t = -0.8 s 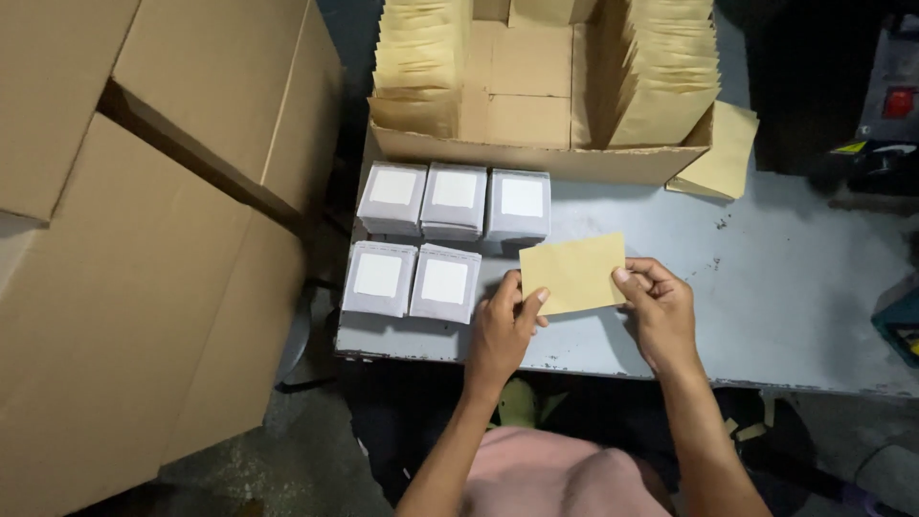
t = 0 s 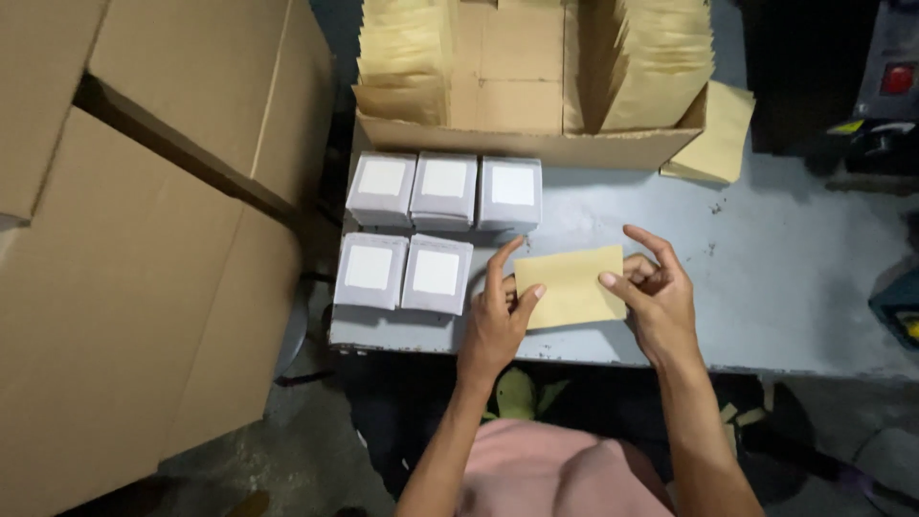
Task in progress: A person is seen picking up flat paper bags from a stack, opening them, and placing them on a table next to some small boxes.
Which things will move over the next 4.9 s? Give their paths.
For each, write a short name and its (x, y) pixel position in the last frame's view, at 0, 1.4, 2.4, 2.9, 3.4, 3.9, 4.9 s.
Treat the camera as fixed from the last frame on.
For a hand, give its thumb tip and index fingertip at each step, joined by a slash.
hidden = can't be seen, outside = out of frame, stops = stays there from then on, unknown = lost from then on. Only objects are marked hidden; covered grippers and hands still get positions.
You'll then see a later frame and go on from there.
yellow-brown paper bag: (570, 287) (579, 294) (581, 289) (579, 292) (584, 291) (591, 293) (602, 293)
left hand: (533, 285)/(517, 242) (557, 318)/(537, 314) (535, 289)/(529, 281) (535, 288)/(528, 281) (546, 297)/(541, 284) (542, 296)/(547, 293) (553, 297)/(561, 277)
right hand: (605, 276)/(624, 234) (609, 273)/(611, 271) (627, 293)/(651, 273) (622, 297)/(632, 283) (618, 292)/(631, 288) (626, 295)/(624, 297) (639, 293)/(620, 290)

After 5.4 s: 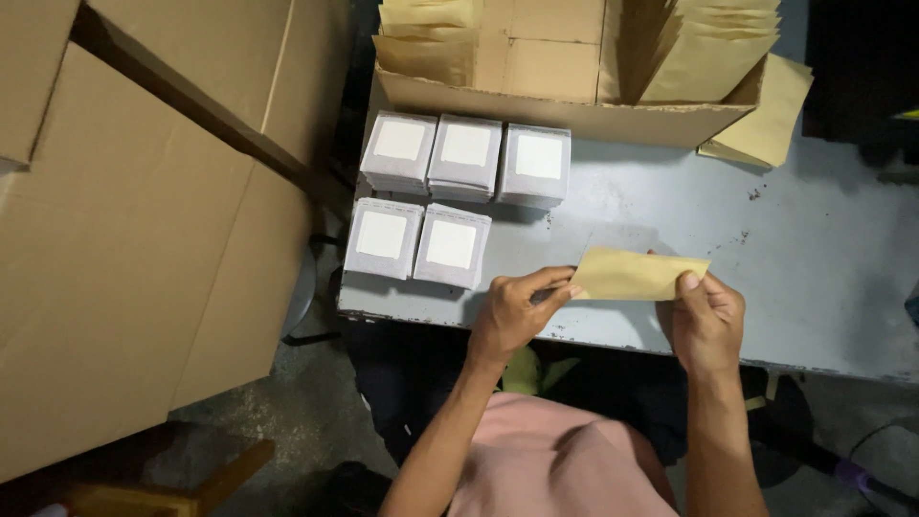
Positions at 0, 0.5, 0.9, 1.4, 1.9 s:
yellow-brown paper bag: (638, 276) (634, 281) (650, 273) (561, 294) (450, 296)
left hand: (572, 287)/(576, 273) (570, 288)/(579, 283) (580, 289)/(574, 260) (600, 335)/(493, 232) (487, 325)/(380, 247)
right hand: (683, 275)/(658, 261) (681, 275)/(658, 259) (701, 286)/(679, 268) (570, 382)/(573, 315) (570, 320)/(558, 312)

